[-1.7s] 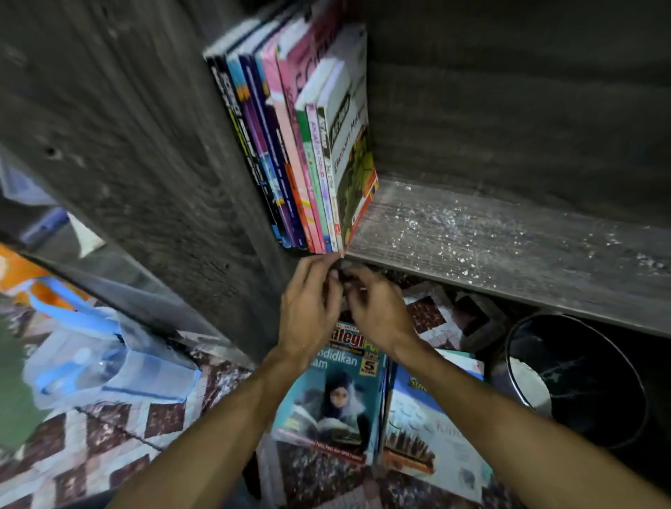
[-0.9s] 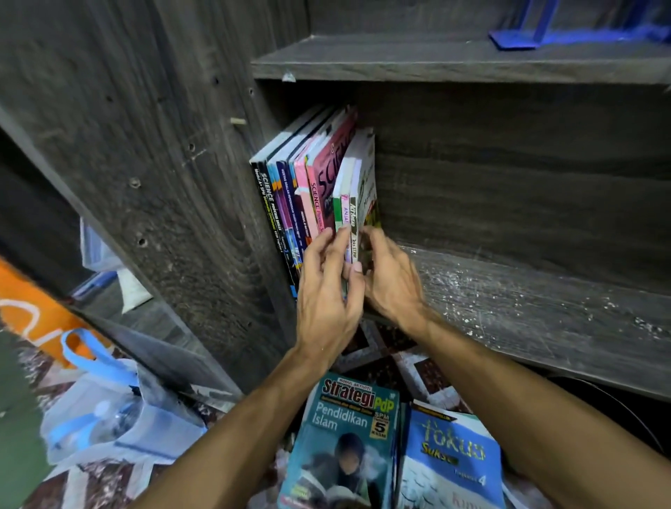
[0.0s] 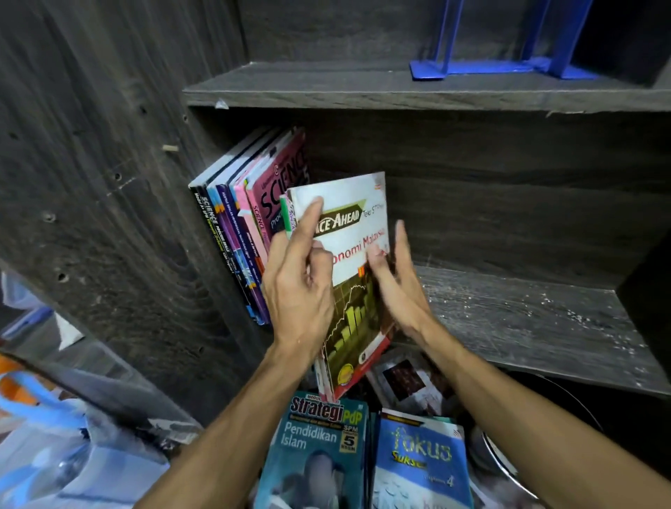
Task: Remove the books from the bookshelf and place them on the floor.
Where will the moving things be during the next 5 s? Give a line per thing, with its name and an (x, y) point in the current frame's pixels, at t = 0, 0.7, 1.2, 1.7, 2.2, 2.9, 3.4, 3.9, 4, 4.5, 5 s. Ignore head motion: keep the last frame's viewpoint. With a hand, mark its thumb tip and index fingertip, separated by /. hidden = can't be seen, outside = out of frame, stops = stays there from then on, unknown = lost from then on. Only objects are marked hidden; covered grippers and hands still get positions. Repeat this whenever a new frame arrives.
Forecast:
bunch of books with white and green Ekonomi Malaysia cover: (344, 281) (428, 465) (441, 506) (427, 485) (424, 487) (398, 445) stops
bunch of pink Science books: (269, 199) (269, 199) (269, 199) (269, 199) (269, 199) (269, 199) (269, 199) (288, 217) (293, 218) (290, 217) (298, 235)
left hand: (312, 242)/(311, 204) (358, 390)/(366, 357) (395, 441)/(400, 412) (395, 458)/(393, 414) (399, 470)/(396, 431) (351, 367)/(355, 352) (275, 282)/(264, 254) (272, 263)/(245, 225) (274, 260)/(242, 222) (296, 235)/(295, 200) (288, 232)/(287, 188)
right hand: (370, 244)/(400, 217) (442, 425)/(477, 375) (456, 482)/(455, 444) (449, 484)/(450, 446) (439, 495)/(446, 449) (367, 372)/(360, 364) (282, 286)/(290, 262) (271, 267)/(292, 244) (277, 269)/(295, 247) (295, 279)/(297, 243) (319, 270)/(308, 228)

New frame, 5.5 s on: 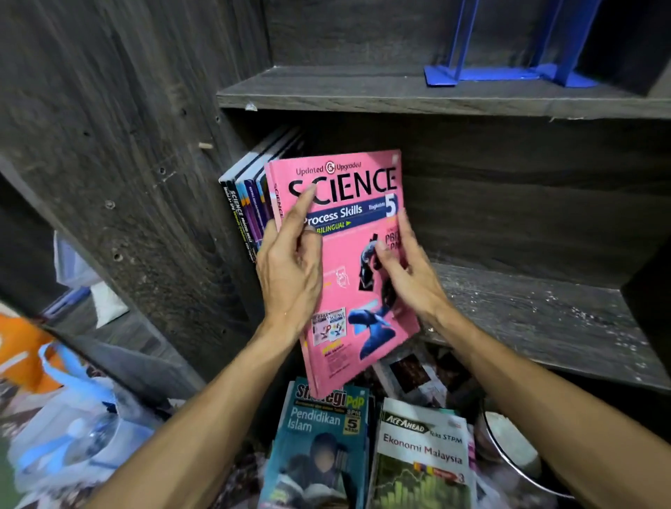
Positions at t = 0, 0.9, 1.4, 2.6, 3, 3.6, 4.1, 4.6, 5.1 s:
bunch of pink Science books: (344, 268) (360, 453) (336, 456) (322, 446) (303, 424) stops
bunch of books with purple Buku Nota cover: (246, 205) (246, 205) (246, 205) (246, 205) (246, 205) (266, 211) (276, 215) (284, 206) (293, 210)
left hand: (307, 230)/(310, 187) (296, 381)/(307, 358) (304, 397)/(315, 381) (316, 401)/(315, 386) (296, 316)/(299, 300) (267, 248)/(242, 224) (293, 232)/(239, 195) (310, 221)/(284, 174) (288, 202)/(260, 154)
right hand: (376, 241)/(400, 205) (378, 401)/(368, 410) (360, 437)/(366, 437) (361, 436)/(374, 420) (334, 352)/(345, 354) (263, 250)/(285, 230) (277, 251)/(300, 203) (302, 258)/(302, 210) (310, 230)/(314, 192)

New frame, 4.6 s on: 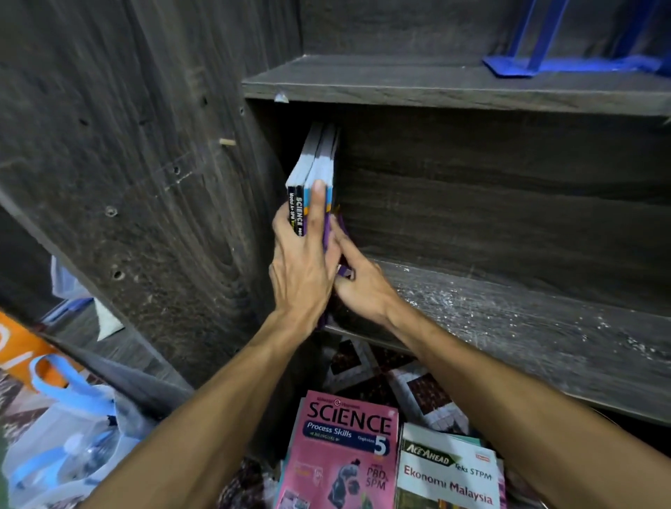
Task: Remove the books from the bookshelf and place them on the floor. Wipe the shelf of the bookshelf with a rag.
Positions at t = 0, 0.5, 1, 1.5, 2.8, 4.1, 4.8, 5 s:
bunch of books with purple Buku Nota cover: (315, 215) (325, 221) (390, 324) (460, 491) outside outside stops
left hand: (340, 232)/(316, 178) (319, 210)/(293, 154) (346, 271)/(324, 198) (387, 395)/(376, 339) (421, 460)/(420, 414) (484, 464)/(490, 462) outside outside
right hand: (328, 272)/(329, 218) (339, 241)/(344, 198) (429, 281)/(442, 250) (492, 460)/(546, 407) outside/(523, 476) (512, 501)/(514, 490) outside outside

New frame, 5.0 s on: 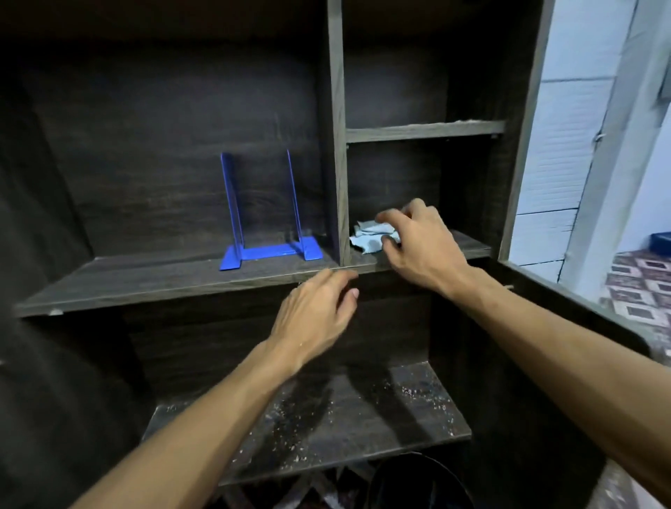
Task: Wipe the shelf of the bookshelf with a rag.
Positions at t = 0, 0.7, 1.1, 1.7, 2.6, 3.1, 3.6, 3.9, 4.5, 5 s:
light blue rag: (377, 235) (378, 235) (387, 226) (371, 363) outside outside (325, 466) (244, 449) (242, 420) (227, 422)
black bucket with metal rim: (421, 487) (421, 487) (421, 487) (421, 487) outside outside outside stops
left hand: (355, 288)/(356, 269) (354, 286)/(356, 269) (355, 292)/(355, 277) (349, 398)/(349, 391) outside outside (300, 501)/(303, 494) (211, 496)/(207, 476) (218, 477)/(213, 471) (209, 478)/(201, 468)
right hand: (386, 239)/(382, 218) (375, 241)/(392, 226) (390, 243)/(391, 209) (378, 382)/(383, 342) outside/(415, 508) outside (330, 479)/(334, 455) (249, 470)/(248, 441) (249, 438)/(253, 408) (230, 445)/(236, 410)

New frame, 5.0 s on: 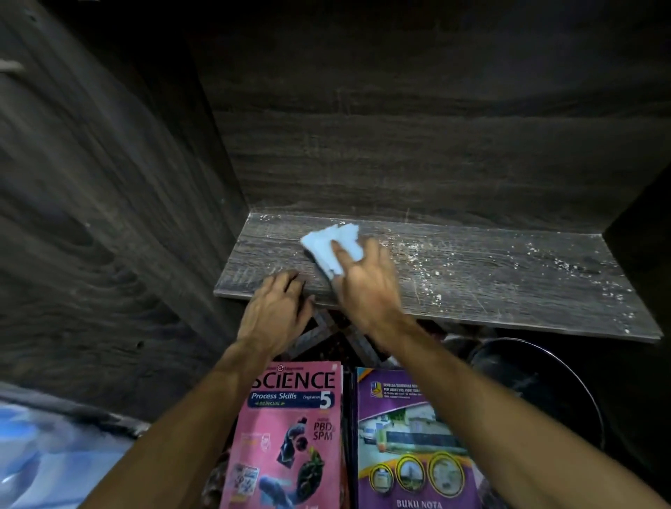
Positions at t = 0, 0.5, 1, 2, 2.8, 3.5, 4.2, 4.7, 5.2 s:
light blue rag: (332, 247) (283, 252) (282, 238) (253, 219) (283, 217) (286, 219) (260, 220) (264, 216) (281, 229)
left hand: (309, 297)/(298, 284) (257, 291)/(246, 289) (250, 292)/(241, 287) (253, 277)/(250, 257) (268, 274)/(256, 247) (271, 278)/(258, 257) (272, 278)/(260, 252) (271, 279)/(259, 253) (275, 282)/(268, 267)
right hand: (333, 271)/(340, 236) (291, 278)/(287, 249) (287, 255)/(285, 230) (250, 234)/(251, 218) (288, 225)/(283, 215) (291, 223)/(289, 216) (265, 228)/(269, 219) (273, 222)/(260, 208) (271, 245)/(282, 224)

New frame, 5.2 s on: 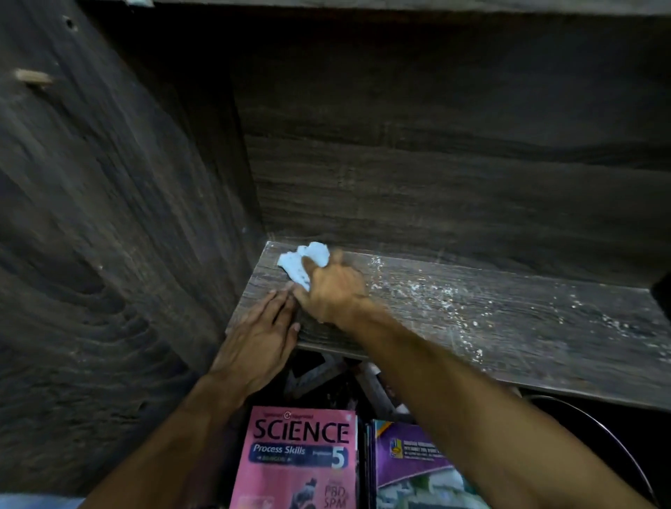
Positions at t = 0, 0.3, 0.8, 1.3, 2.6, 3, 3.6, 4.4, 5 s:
light blue rag: (304, 262) (379, 260) (410, 265) (372, 257) (477, 312) (483, 316) (478, 270) (508, 298) (501, 320)
left hand: (296, 323)/(287, 304) (315, 323)/(304, 297) (326, 322)/(313, 301) (341, 319)/(329, 299) (425, 347)/(408, 308) (424, 347)/(409, 310) (423, 344)/(407, 310) (478, 355)/(460, 334) (497, 356)/(465, 327)
right hand: (293, 281)/(305, 257) (380, 272)/(389, 256) (410, 282)/(419, 261) (376, 270)/(381, 254) (475, 336)/(485, 311) (479, 344)/(487, 324) (483, 281)/(484, 273) (509, 321)/(515, 297) (503, 345)/(502, 314)

